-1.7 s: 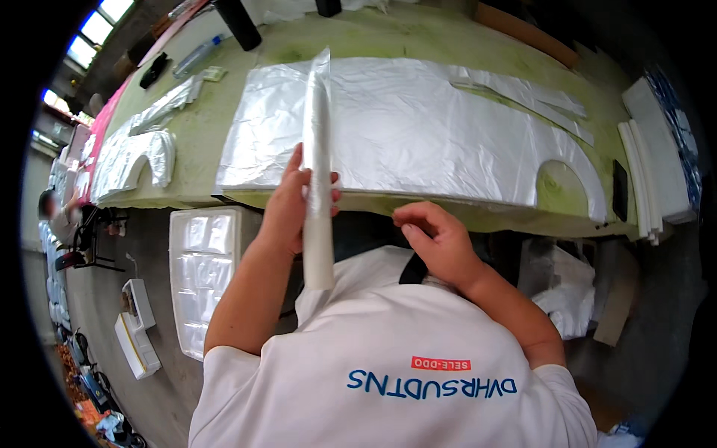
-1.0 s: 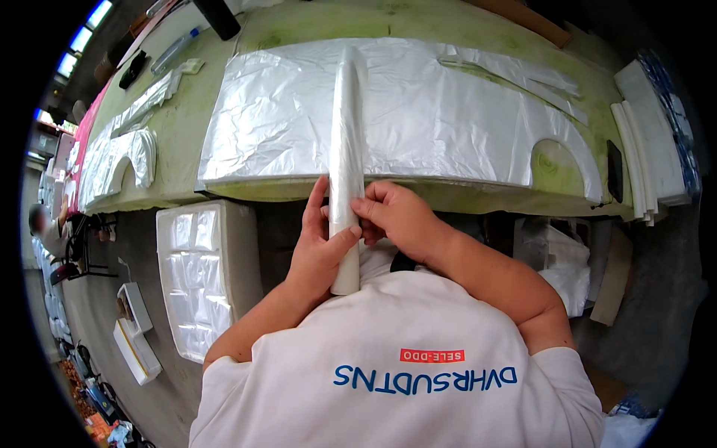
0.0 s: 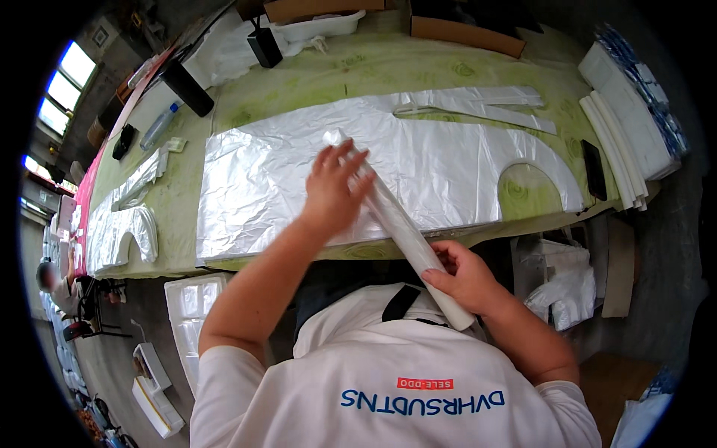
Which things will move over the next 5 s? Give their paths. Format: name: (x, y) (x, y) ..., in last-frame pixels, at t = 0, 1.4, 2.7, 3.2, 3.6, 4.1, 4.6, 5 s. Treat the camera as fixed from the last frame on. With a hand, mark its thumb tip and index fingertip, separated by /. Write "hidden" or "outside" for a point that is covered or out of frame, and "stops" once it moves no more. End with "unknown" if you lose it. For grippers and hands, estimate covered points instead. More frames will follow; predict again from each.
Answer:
white rolling tube: (398, 227) (482, 315) (427, 130) stops
thin white plastic apron: (381, 205) (372, 191) (366, 203) (362, 189) (375, 207) (380, 203) (380, 185) (379, 190)
left hand: (369, 179)/(363, 155) (329, 130)/(320, 124) (365, 245)/(375, 208) (376, 229)/(367, 176) (374, 257)/(387, 204) (361, 223)/(366, 199) (373, 206)/(362, 174) (380, 221)/(375, 186)
right hand: (421, 276)/(426, 251) (513, 364)/(514, 342) (385, 241)/(380, 223) (371, 197)/(376, 193) (392, 238)/(389, 215) (406, 226)/(399, 208) (400, 199)/(403, 172) (397, 200)/(393, 165)

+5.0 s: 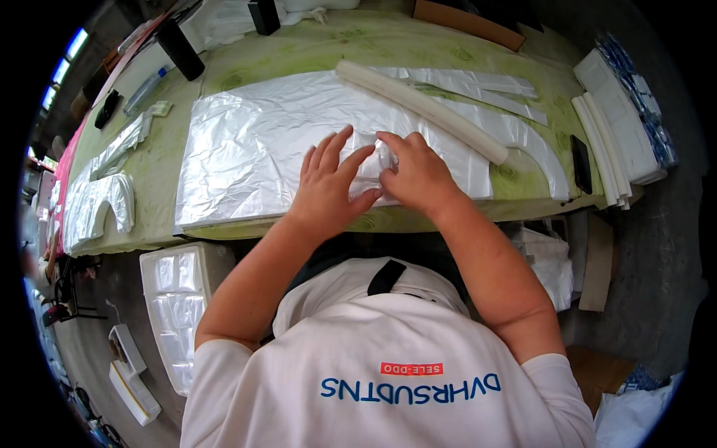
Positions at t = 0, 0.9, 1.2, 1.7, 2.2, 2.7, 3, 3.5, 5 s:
white rolling tube: (425, 108) (425, 108) (425, 108) (425, 108) (425, 108) (421, 119) (395, 156) (380, 160) (380, 160)
thin white plastic apron: (370, 160) (373, 228) (343, 236) (154, 279) (170, 271) hidden hidden hidden hidden
thin white plastic apron: (358, 123) (358, 123) (358, 123) (358, 123) (358, 123) (358, 123) (358, 123) (392, 159) (327, 143)
left hand: (371, 190)/(368, 154) (329, 227)/(327, 225) (323, 248)/(323, 240) (142, 281)/(143, 277) (146, 276)/(144, 269) (217, 211)/(218, 198) (415, 195)/(421, 170) (458, 179)/(451, 169) (266, 130)/(256, 119)
right hand: (389, 171)/(386, 137) (390, 212)/(394, 197) (369, 226)/(368, 212) (359, 238)/(355, 227) (425, 201)/(420, 193) (468, 189)/(467, 154) (402, 234)/(418, 198) (439, 241)/(439, 224) (506, 132)/(521, 120)

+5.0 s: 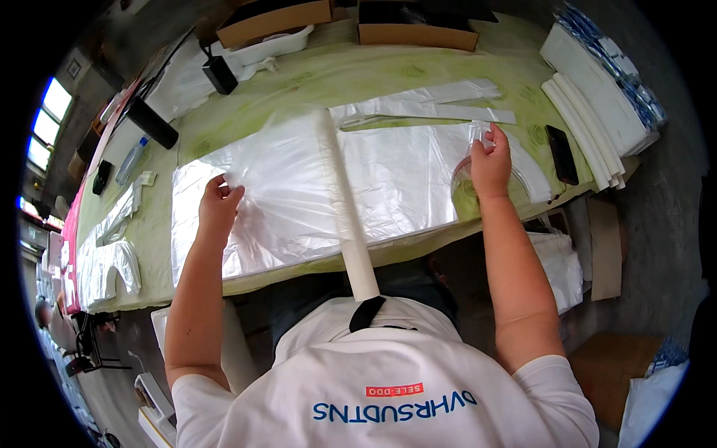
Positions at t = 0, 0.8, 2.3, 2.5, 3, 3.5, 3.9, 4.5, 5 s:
white rolling tube: (344, 202) (344, 202) (305, 212) (294, 216) (289, 214) (290, 214) (292, 215) (283, 213) (274, 217)
thin white plastic apron: (308, 185) (318, 178) (299, 190) (292, 191) (293, 185) (299, 183) (298, 184) (290, 180) (279, 186)
left hand: (240, 189)/(231, 179) (326, 234)/(315, 198) (323, 208)/(323, 185) (308, 226)/(300, 180) (296, 233)/(291, 191) (295, 230)/(292, 188) (293, 228)/(284, 187) (272, 224)/(268, 201) (275, 240)/(278, 221)
right hand: (475, 143)/(490, 125) (370, 227)/(362, 211) (356, 222)/(344, 205) (318, 201)/(307, 175) (467, 85)/(472, 87) (365, 157)/(368, 128) (304, 201)/(288, 161) (295, 201)/(280, 164) (297, 267)/(282, 261)

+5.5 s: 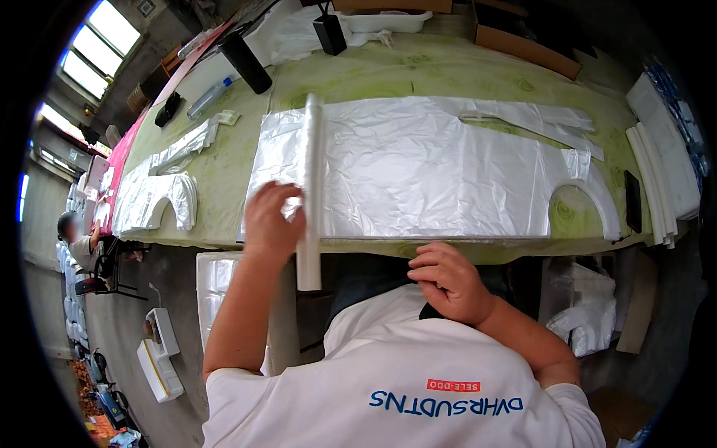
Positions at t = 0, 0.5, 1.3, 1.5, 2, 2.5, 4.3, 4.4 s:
white rolling tube: (310, 188) (263, 197) (363, 232) (374, 236) (377, 229) (407, 221) (448, 240) (456, 252)
thin white plastic apron: (310, 162) (266, 169) (357, 195) (371, 204) (371, 198) (395, 192) (404, 180) (405, 185)
left hand: (298, 213)/(296, 193) (269, 195)/(250, 168) (359, 223)/(362, 204) (384, 270)/(354, 227) (385, 272)/(370, 227) (425, 271)/(390, 223) (363, 116)/(362, 121) (362, 117)/(360, 120)
right hand: (423, 282)/(415, 274) (433, 281)/(426, 274) (427, 272)/(419, 256) (422, 262)/(415, 250) (387, 251)/(386, 251) (426, 244)/(414, 241) (471, 312)/(482, 276) (481, 324)/(490, 288)

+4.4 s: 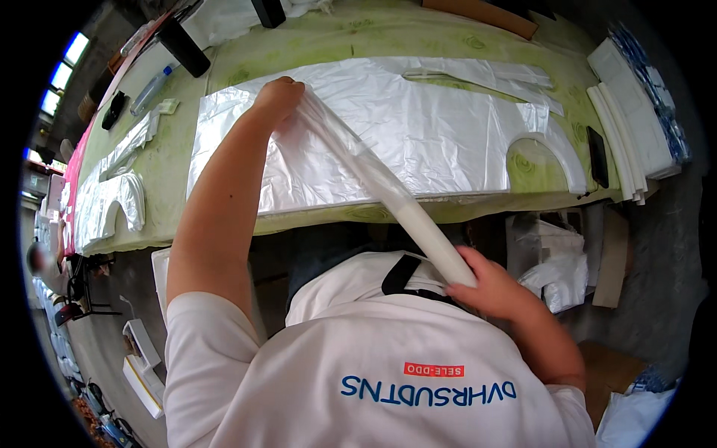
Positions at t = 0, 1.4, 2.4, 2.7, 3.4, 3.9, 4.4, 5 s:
white rolling tube: (409, 215) (392, 88) stops
thin white plastic apron: (350, 151) (342, 166) (337, 149) (340, 147) (352, 176) (342, 158) (350, 158) (356, 232)
left hand: (299, 86)/(298, 90) (345, 220)/(374, 200) (334, 183)/(307, 132) (364, 196)/(354, 135) (336, 203)/(352, 167) (330, 175)/(308, 132) (357, 182)/(351, 141) (344, 220)/(354, 212)
right hand: (445, 289)/(451, 250) (449, 123)/(457, 101) (362, 164)/(365, 148) (362, 163)/(366, 139) (382, 196)/(373, 177) (367, 160)/(377, 168) (369, 157)/(366, 132) (372, 225)/(374, 199)

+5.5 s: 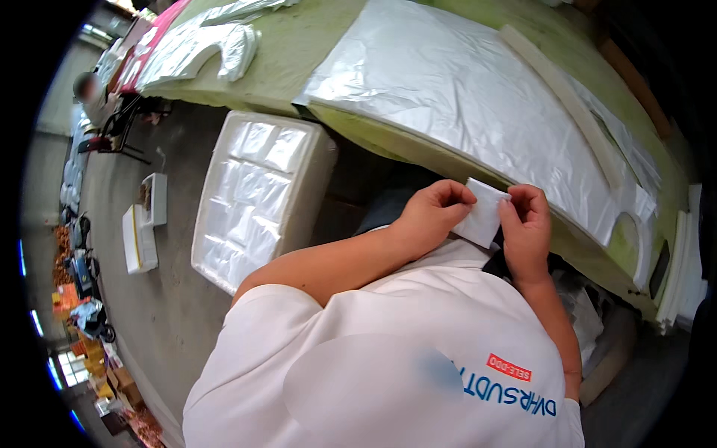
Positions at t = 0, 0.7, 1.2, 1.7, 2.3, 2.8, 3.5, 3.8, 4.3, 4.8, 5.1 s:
white rolling tube: (570, 100) (570, 100) (570, 100) (578, 126) (556, 159) stops
thin white plastic apron: (479, 213) (268, 147) (278, 145) hidden hidden hidden hidden hidden hidden hidden hidden
thin white plastic apron: (482, 106) (482, 106) (482, 106) (482, 106) (482, 106) (503, 147) (509, 143) (513, 143) (536, 111) (479, 110) (483, 114)
left hand: (466, 207)/(469, 198) (272, 146)/(276, 136) (284, 153)/(289, 145) (459, 144)/(474, 124) (562, 187)/(579, 170) (585, 197)/(580, 185) (593, 185)/(588, 179) (608, 183)/(601, 167) (603, 82)/(599, 79) (461, 55)/(465, 35) (518, 147)/(531, 117)
right hand: (503, 201)/(510, 189) (485, 207)/(487, 197) (572, 202)/(578, 193) (584, 206)/(597, 175) (526, 237)/(542, 205) (569, 260)/(566, 247) (591, 220)/(603, 208) (615, 187)/(635, 165) (628, 196)/(648, 193) (633, 198)/(644, 195) (600, 204)/(609, 192)

